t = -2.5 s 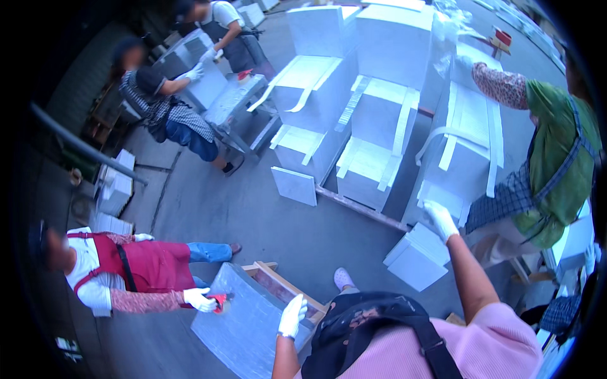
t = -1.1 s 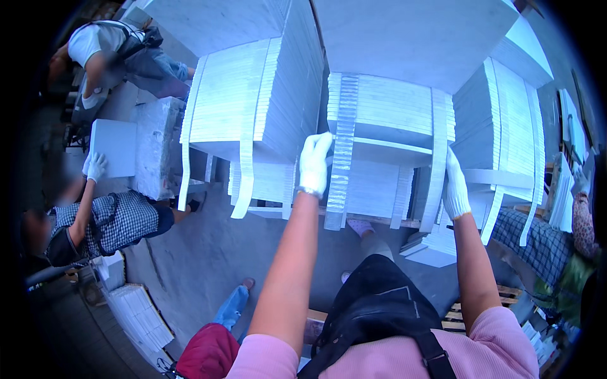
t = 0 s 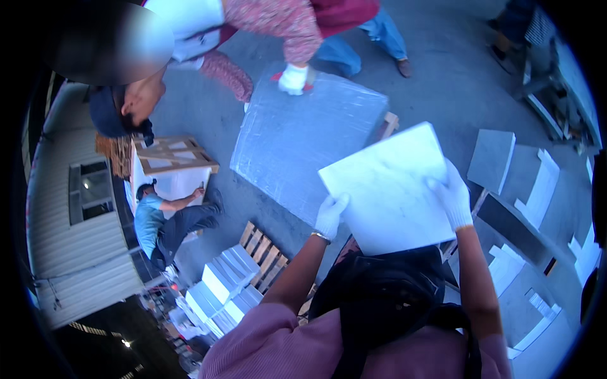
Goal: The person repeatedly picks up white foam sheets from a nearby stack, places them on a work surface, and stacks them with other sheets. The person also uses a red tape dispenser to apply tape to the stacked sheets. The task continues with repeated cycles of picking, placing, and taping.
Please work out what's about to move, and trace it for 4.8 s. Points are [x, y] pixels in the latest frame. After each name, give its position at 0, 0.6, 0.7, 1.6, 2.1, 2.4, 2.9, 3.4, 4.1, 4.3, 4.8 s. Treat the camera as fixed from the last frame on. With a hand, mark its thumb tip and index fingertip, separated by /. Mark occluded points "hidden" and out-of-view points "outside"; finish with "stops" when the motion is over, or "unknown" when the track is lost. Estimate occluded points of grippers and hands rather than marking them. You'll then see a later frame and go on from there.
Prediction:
white marbled square tile: [391, 191] [304, 150] [303, 151] hidden hidden hidden hidden [327, 177] hidden hidden hidden
white marbled square tile: [546, 362] [546, 362] [546, 362] [546, 362] [549, 357] hidden [532, 344] [499, 282] [320, 166] [322, 161] [327, 160]
left hand: [346, 197]/[348, 194] [315, 187]/[313, 200] [314, 185]/[314, 199] [528, 237]/[521, 232] unknown
right hand: [430, 182]/[441, 161] [339, 122]/[333, 100] [333, 130]/[326, 109] [522, 378]/[525, 375] unknown

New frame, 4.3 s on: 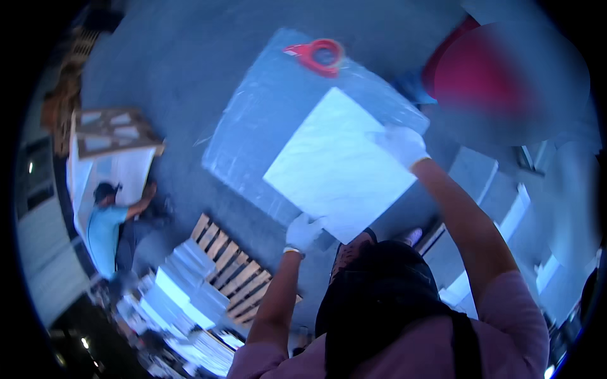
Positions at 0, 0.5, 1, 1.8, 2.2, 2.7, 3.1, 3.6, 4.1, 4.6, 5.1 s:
white marbled square tile: [457, 268] [457, 268] [457, 268] [446, 265] [429, 266] [438, 259] [443, 233] [413, 215] [414, 217] [406, 235] [369, 181]
left hand: [325, 221]/[315, 224] [316, 211]/[310, 226] [460, 244]/[454, 242] [468, 246]/[463, 242] [441, 250]/[449, 247] [434, 264]/[432, 254] [395, 261]/[397, 247] [345, 242]/[356, 231] [350, 247]/[364, 235] [332, 257]/[307, 222] [342, 209]/[306, 204]
right hand: [371, 138]/[385, 139] [369, 156]/[376, 133] [434, 286]/[428, 284] [424, 289]/[421, 283] [415, 278]/[412, 277] [437, 286]/[431, 283] [483, 248]/[481, 244] [487, 207]/[480, 212] [494, 194]/[477, 199] [461, 167]/[441, 160] [395, 123]/[389, 107]

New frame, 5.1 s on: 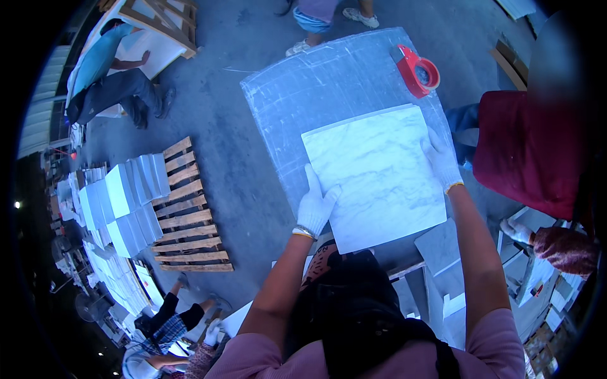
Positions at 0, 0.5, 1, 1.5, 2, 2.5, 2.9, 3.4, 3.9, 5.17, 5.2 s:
white marbled square tile: [375, 178] [369, 172] [372, 165] [372, 165] [372, 165] [372, 165] [372, 165] [372, 165] [372, 165] hidden hidden
white marbled square tile: hidden hidden [417, 372] [410, 372] [409, 376] [391, 372] [384, 357] [418, 317] [396, 185] [437, 233] [437, 233]
left hand: [337, 189]/[304, 166] [318, 187]/[303, 174] [435, 289]/[433, 281] [435, 370]/[436, 358] [435, 369]/[435, 362] [418, 369]/[420, 365] [410, 348]/[411, 345] [409, 305]/[406, 296] [345, 211]/[336, 209] [423, 305]/[422, 296] [422, 308]/[423, 299]
right hand: [426, 142]/[426, 128] [411, 158]/[417, 143] [402, 353]/[401, 349] outside/[380, 377] outside/[378, 377] outside [362, 364]/[363, 359] [406, 339]/[402, 333] [432, 182]/[431, 183] [365, 328]/[360, 320] [365, 328]/[361, 319]

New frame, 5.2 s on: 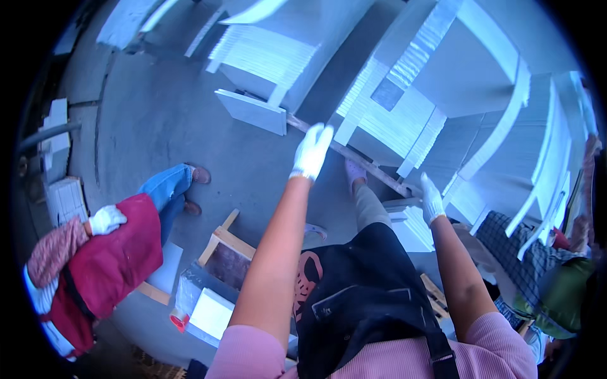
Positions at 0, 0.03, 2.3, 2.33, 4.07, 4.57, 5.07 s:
white marbled square tile: [372, 152] [372, 152] [223, 340] [223, 339] hidden outside outside
left hand: [324, 138]/[317, 135] [333, 122]/[324, 120] [254, 333]/[270, 330] [255, 331]/[271, 328] unknown
right hand: [420, 177]/[413, 180] [422, 171]/[414, 174] [202, 306]/[190, 298] [202, 304]/[190, 297] unknown

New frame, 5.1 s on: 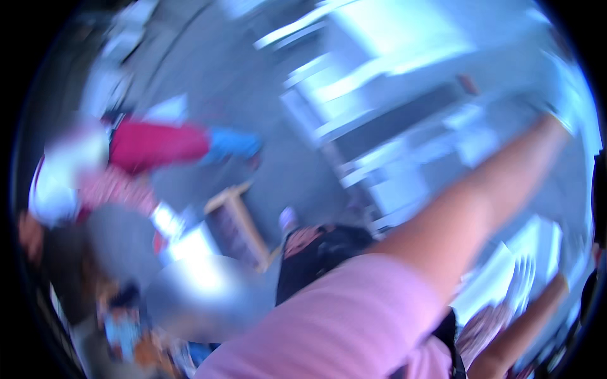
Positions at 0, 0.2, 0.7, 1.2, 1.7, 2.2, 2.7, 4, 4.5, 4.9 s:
white marbled square tile: [561, 168] [565, 173] [536, 161] [227, 312] [170, 304] [168, 302] [178, 296] [189, 310] [189, 298] [189, 297]
right hand: [542, 194]/[539, 183] [586, 215]/[579, 203] [518, 208]/[520, 204] [379, 248]/[381, 234] [179, 250]/[183, 239] [182, 253]/[173, 243] [203, 265]/[194, 253] [205, 251]/[203, 235] [198, 235]/[200, 223] [198, 229]/[203, 227]

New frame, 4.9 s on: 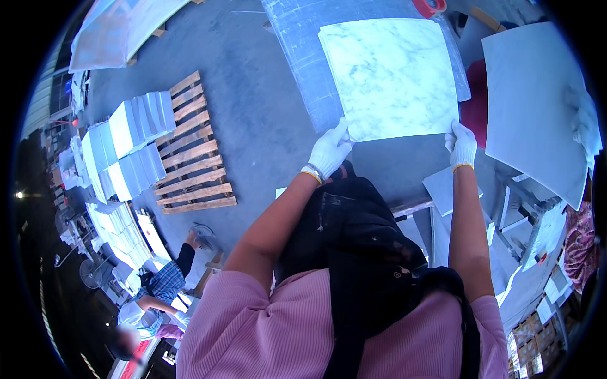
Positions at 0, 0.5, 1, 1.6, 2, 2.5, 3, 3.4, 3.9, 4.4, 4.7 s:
white marbled square tile: [392, 80] [393, 82] [485, 134] [502, 289] [489, 281] [476, 215] [468, 200] [475, 224] [475, 224] hidden hidden
left hand: [349, 142]/[346, 118] [345, 108]/[347, 113] [319, 96]/[329, 91] [376, 188]/[386, 184] [400, 215]/[397, 202] [386, 205]/[380, 198] [386, 197]/[379, 190] [411, 213]/[407, 207] [461, 304]/[461, 298] outside/[453, 369] [447, 377]/[451, 370]
right hand: [454, 120]/[451, 123] [461, 130]/[455, 133] [446, 123]/[437, 112] [441, 261]/[434, 238] [432, 271]/[433, 262] [444, 209]/[443, 211] [442, 201]/[441, 199] [415, 212]/[416, 209] [376, 349]/[373, 348] outside outside

